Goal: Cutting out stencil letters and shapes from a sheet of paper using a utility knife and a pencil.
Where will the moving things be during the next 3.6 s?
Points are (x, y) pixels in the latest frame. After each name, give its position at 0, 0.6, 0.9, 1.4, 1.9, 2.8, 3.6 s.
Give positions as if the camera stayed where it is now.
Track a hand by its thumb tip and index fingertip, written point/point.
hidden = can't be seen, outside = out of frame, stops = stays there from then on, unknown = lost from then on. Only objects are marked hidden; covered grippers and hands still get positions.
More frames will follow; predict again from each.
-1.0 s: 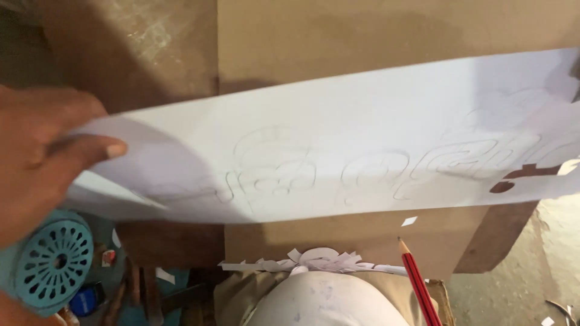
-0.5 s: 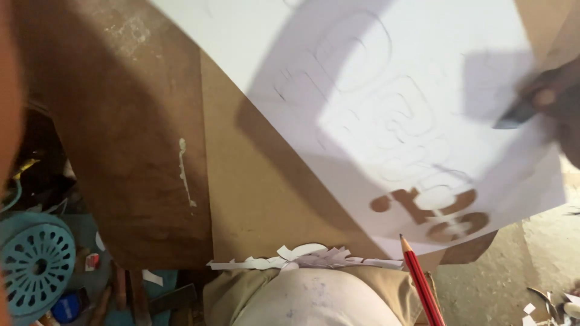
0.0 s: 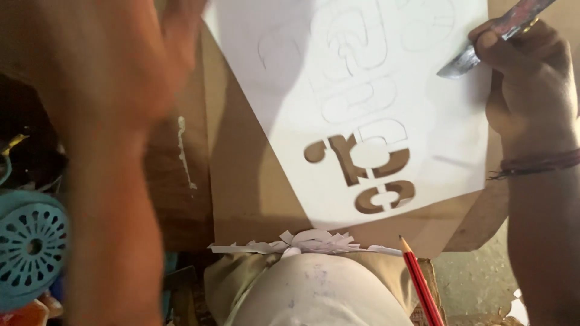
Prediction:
white paper stencil sheet: hidden (343, 56) (300, 83) stops
red and black utility knife: (503, 29) (492, 28) (505, 50) (410, 84) (403, 79) (389, 62) (379, 69)
right hand: (484, 40)/(491, 32) (476, 21)/(484, 23) (509, 54)/(502, 54) (362, 86)/(373, 80) (368, 80)/(377, 65) (352, 67)/(368, 49) (352, 81)/(345, 72)

